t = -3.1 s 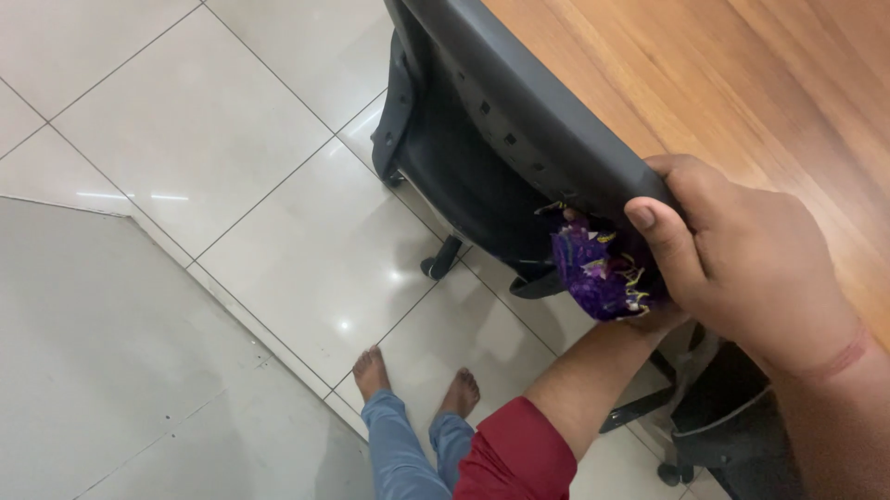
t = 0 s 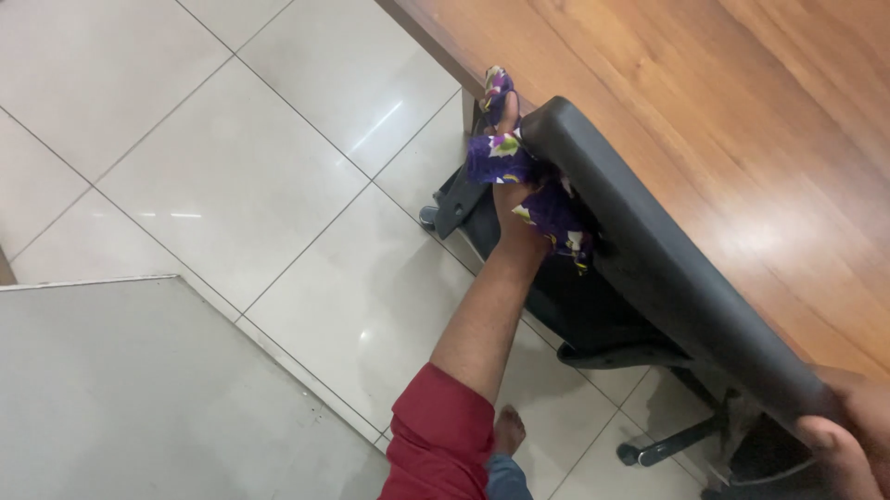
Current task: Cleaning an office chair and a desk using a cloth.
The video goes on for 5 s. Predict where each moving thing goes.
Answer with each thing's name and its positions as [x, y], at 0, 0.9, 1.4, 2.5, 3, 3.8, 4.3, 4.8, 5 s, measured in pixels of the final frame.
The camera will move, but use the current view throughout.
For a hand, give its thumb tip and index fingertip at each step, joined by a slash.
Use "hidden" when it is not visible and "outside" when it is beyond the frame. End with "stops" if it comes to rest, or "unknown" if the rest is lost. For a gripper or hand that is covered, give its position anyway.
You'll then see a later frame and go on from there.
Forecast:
purple floral cloth: [528, 181] [687, 244] [686, 225] [679, 189] outside outside outside outside outside
black office chair: hidden outside outside outside outside outside outside [861, 221] [817, 227]
left hand: [565, 155]/[511, 103] [763, 284]/[752, 268] [744, 253]/[730, 244] [746, 219]/[742, 200] outside outside outside outside/[877, 177] [839, 183]/[794, 149]

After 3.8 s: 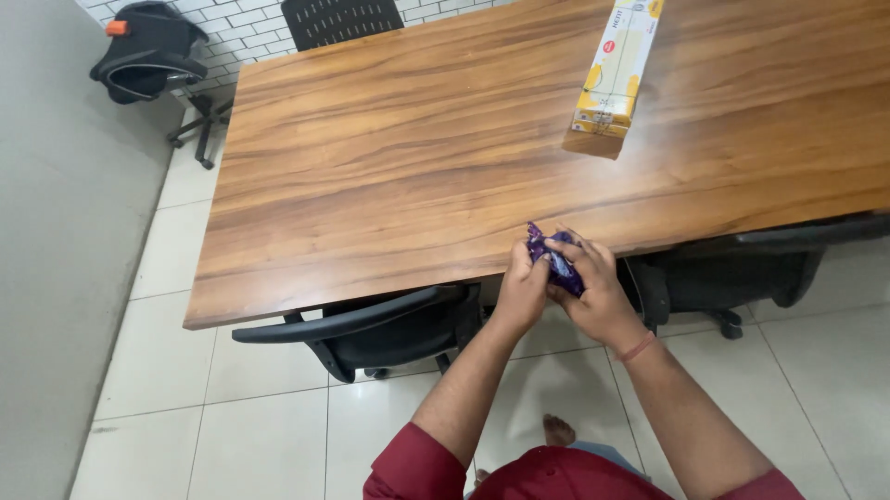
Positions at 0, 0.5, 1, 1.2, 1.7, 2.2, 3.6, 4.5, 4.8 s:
purple floral cloth: [555, 260] [528, 259] [456, 282] [418, 291] [437, 283] [363, 270] [228, 219] [281, 206] [339, 220]
black office chair: [382, 326] [400, 330] [371, 334] [393, 329] [385, 337] [473, 347] stops
left hand: [542, 256]/[540, 244] [518, 260]/[501, 251] [431, 288]/[407, 281] [396, 297]/[378, 295] [394, 310]/[386, 323] [382, 309]/[373, 284] [244, 231]/[251, 223] [303, 204]/[308, 215] [311, 199]/[323, 205]
right hand: [548, 289]/[550, 241] [529, 273]/[521, 243] [454, 299]/[449, 270] [418, 306]/[416, 278] [428, 287]/[443, 275] [360, 276]/[373, 259] [203, 218]/[212, 204] [262, 208]/[260, 181] [326, 234]/[338, 215]

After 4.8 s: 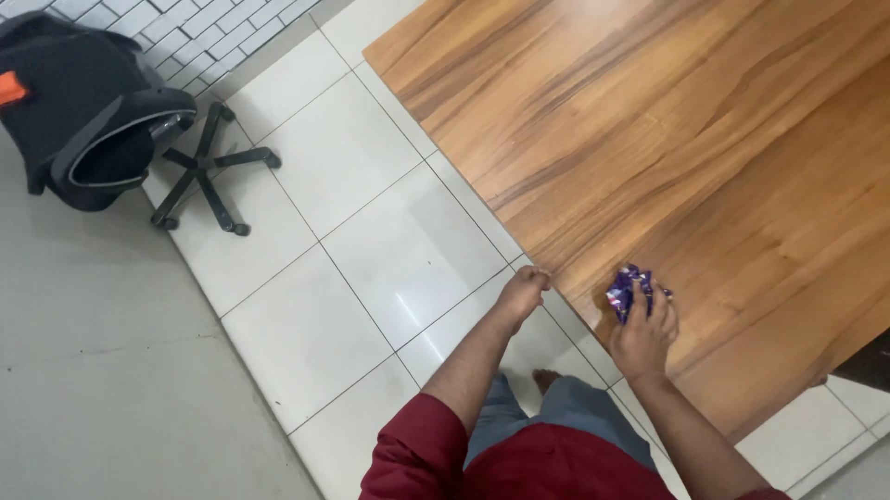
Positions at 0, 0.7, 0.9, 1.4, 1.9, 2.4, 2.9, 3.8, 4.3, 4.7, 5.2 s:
purple floral cloth: [630, 292] [535, 214] [555, 173] [493, 156] [426, 83] [387, 98] [403, 133] [477, 84] [459, 62] [493, 18] outside
left hand: [546, 278]/[548, 275] [507, 185]/[498, 163] [490, 163]/[475, 142] [483, 148]/[453, 137] [481, 156]/[451, 143] [479, 150]/[448, 139] [477, 152]/[448, 140] [496, 129]/[485, 106] [467, 96]/[447, 78] [479, 81]/[450, 71] [474, 80]/[449, 68]
right hand: [618, 318]/[628, 286] [529, 246]/[525, 219] [544, 202]/[544, 175] [497, 185]/[485, 170] [430, 105]/[418, 90] [396, 114]/[382, 104] [409, 106]/[402, 107] [511, 119]/[498, 96] [471, 103]/[459, 80] [499, 48]/[493, 27] [537, 29]/[546, 4]

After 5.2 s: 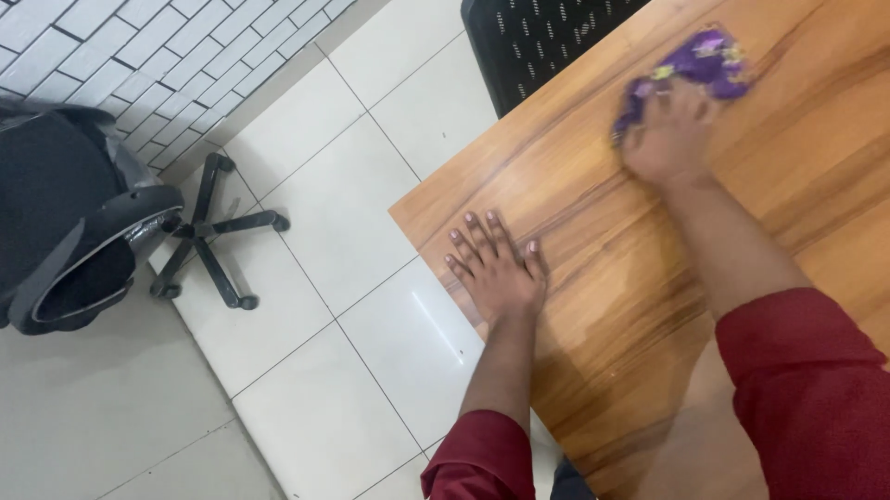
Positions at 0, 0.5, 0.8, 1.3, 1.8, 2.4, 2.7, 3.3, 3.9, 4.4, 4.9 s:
purple floral cloth: [684, 76] [507, 177] [758, 116] [573, 262] [754, 248] [606, 368] [811, 313] [636, 404] outside outside outside
left hand: [530, 243]/[488, 212] [538, 243]/[479, 204] [523, 242]/[478, 205] [520, 231]/[480, 195] [525, 235]/[498, 196] [616, 277]/[604, 230] [612, 276]/[598, 231] [626, 293]/[603, 251] [685, 409]/[660, 363] [677, 399]/[651, 356] [687, 403]/[660, 360]
right hand: [636, 132]/[658, 91] [526, 225]/[506, 194] [729, 152]/[753, 105] [571, 318]/[552, 276] [720, 289]/[730, 249] [606, 422]/[584, 383] [771, 358]/[778, 313] [638, 464]/[623, 421] outside outside outside

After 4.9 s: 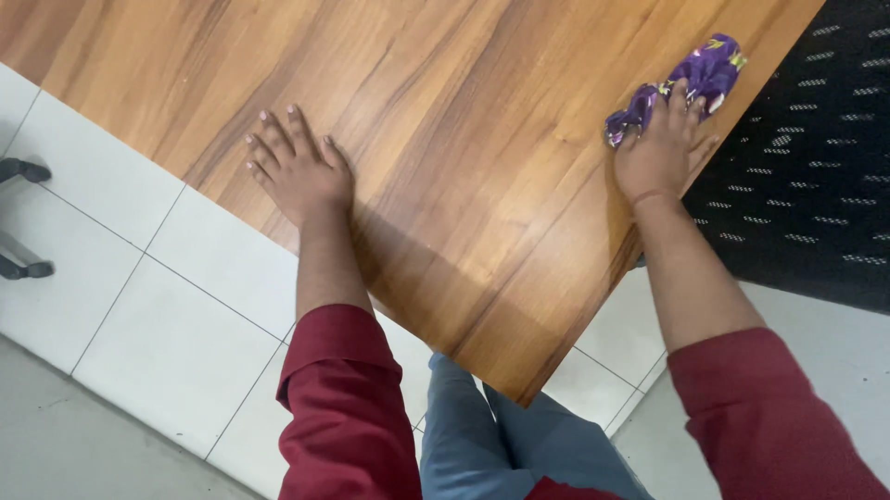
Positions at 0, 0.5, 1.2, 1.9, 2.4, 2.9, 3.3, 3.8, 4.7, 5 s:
purple floral cloth: [681, 89] [475, 252] [484, 186] outside [409, 145] outside outside outside outside outside
left hand: [327, 140]/[290, 108] [408, 151]/[369, 116] [445, 172]/[420, 124] [423, 167]/[394, 122] [384, 124]/[365, 115] [332, 11]/outside outside outside outside outside
right hand: [621, 141]/[642, 97] [494, 304]/[465, 267] [515, 239]/[480, 201] outside [443, 188]/[410, 164] outside outside outside outside outside

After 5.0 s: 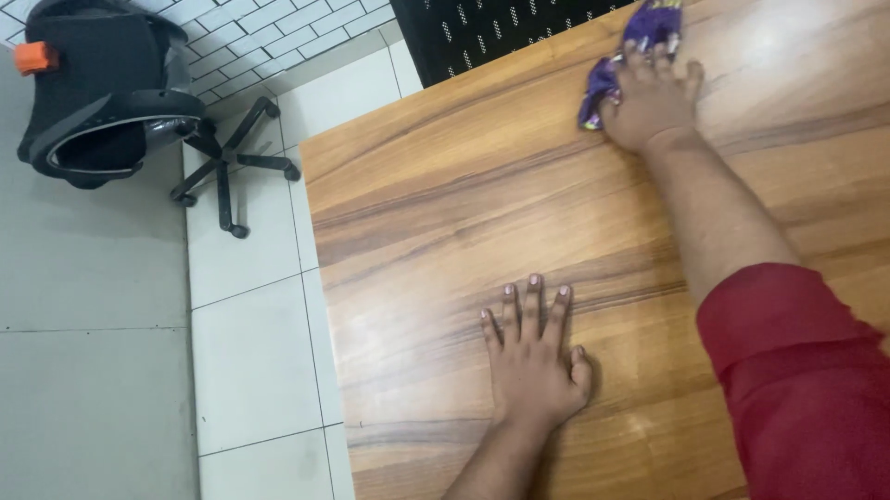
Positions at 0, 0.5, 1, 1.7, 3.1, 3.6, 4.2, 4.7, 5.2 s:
purple floral cloth: [630, 58] [666, 91] [706, 83] [631, 263] outside outside outside outside outside
left hand: [578, 353]/[559, 286] [598, 231]/[571, 193] [605, 196]/[582, 147] [572, 245]/[549, 205] outside/[592, 478] outside outside outside outside
right hand: [607, 102]/[616, 59] [642, 139]/[647, 97] [687, 125]/[706, 69] [620, 320]/[610, 275] outside outside outside outside outside

